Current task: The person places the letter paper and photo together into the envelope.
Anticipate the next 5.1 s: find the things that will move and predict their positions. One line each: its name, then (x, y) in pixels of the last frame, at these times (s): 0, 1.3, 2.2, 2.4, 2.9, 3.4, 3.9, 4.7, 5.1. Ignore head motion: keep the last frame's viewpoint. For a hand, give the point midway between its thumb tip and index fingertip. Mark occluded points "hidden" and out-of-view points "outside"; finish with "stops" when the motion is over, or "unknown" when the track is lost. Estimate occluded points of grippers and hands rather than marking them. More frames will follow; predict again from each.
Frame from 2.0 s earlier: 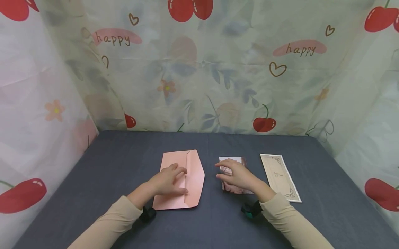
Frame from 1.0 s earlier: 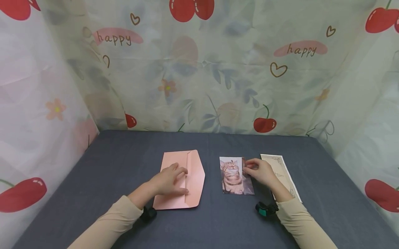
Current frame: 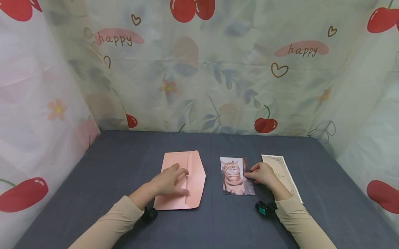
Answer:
cat photo: (236, 176) (236, 173) (236, 167) (236, 166) (234, 164) (230, 164) (225, 165) (219, 168) (215, 170)
right hand: (246, 172) (247, 166) (247, 160) (246, 159) (245, 157) (240, 156) (236, 157) (229, 160) (226, 162)

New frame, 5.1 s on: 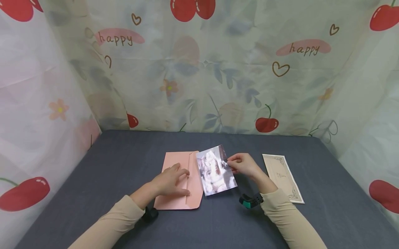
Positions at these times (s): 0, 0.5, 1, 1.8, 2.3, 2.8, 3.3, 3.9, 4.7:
cat photo: (216, 170) (213, 172) (209, 173) (206, 174) (206, 175) (207, 175) (201, 176) (195, 176) (191, 176)
right hand: (227, 161) (224, 163) (221, 164) (217, 166) (217, 167) (218, 167) (213, 167) (208, 168) (203, 168)

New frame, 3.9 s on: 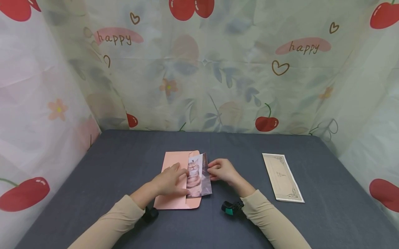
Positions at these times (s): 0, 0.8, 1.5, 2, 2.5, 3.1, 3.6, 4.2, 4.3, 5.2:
right hand: (208, 168) (203, 168) (199, 168) (197, 168) (195, 169) (192, 170) (191, 170) (191, 171) (191, 171) (198, 169)

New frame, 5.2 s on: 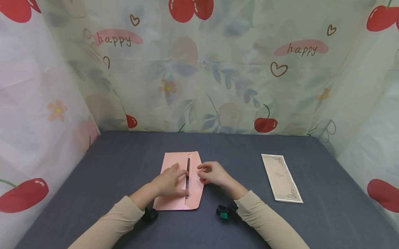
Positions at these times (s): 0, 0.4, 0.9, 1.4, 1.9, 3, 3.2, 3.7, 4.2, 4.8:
right hand: (197, 170) (208, 168) (230, 163) (249, 160) (270, 159) (284, 169) (284, 170) (284, 172) (285, 170) (281, 165)

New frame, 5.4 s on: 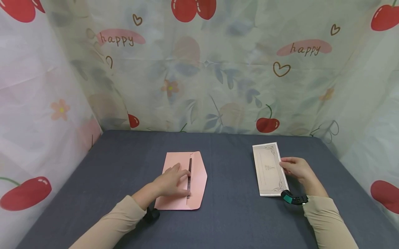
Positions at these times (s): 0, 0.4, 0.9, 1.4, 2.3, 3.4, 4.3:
folded cream letter paper: (270, 169) (267, 168) (264, 167) (259, 167) (249, 165) (235, 166) (225, 169)
right hand: (277, 160) (274, 159) (270, 158) (266, 158) (256, 155) (242, 156) (232, 157)

